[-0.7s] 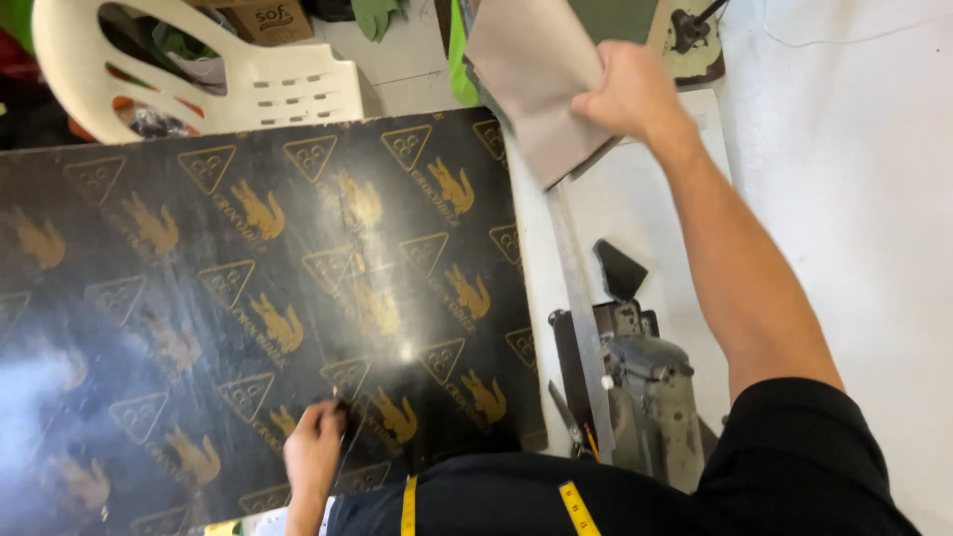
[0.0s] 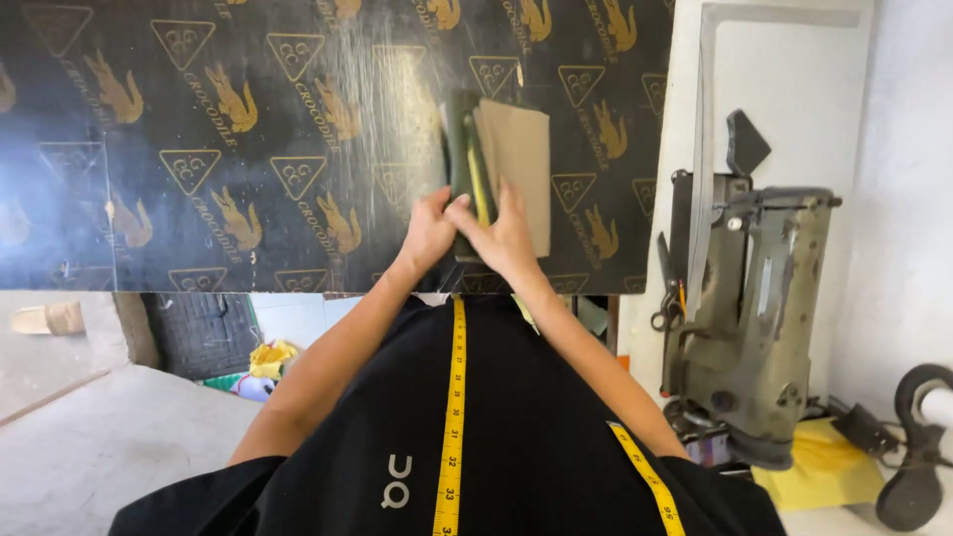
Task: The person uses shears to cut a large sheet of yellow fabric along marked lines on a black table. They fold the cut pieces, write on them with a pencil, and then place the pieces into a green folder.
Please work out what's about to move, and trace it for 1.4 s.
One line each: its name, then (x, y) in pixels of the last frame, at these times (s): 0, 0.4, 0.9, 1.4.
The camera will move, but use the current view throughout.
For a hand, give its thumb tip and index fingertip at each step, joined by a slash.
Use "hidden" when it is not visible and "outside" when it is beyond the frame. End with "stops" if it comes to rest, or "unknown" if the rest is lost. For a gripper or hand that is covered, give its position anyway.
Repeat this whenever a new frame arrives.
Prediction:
folded green and beige fabric bundle: (491, 176) (438, 145) (419, 164) (423, 163)
folded yellow fabric pieces: hidden (522, 171) (480, 187) (489, 186)
left hand: (462, 198)/(464, 204) (313, 143)/(306, 127) (365, 205)/(350, 176) (408, 179)/(416, 186)
right hand: (443, 207)/(499, 177) (540, 203)/(543, 207) (506, 217)/(513, 213) (514, 222)/(514, 222)

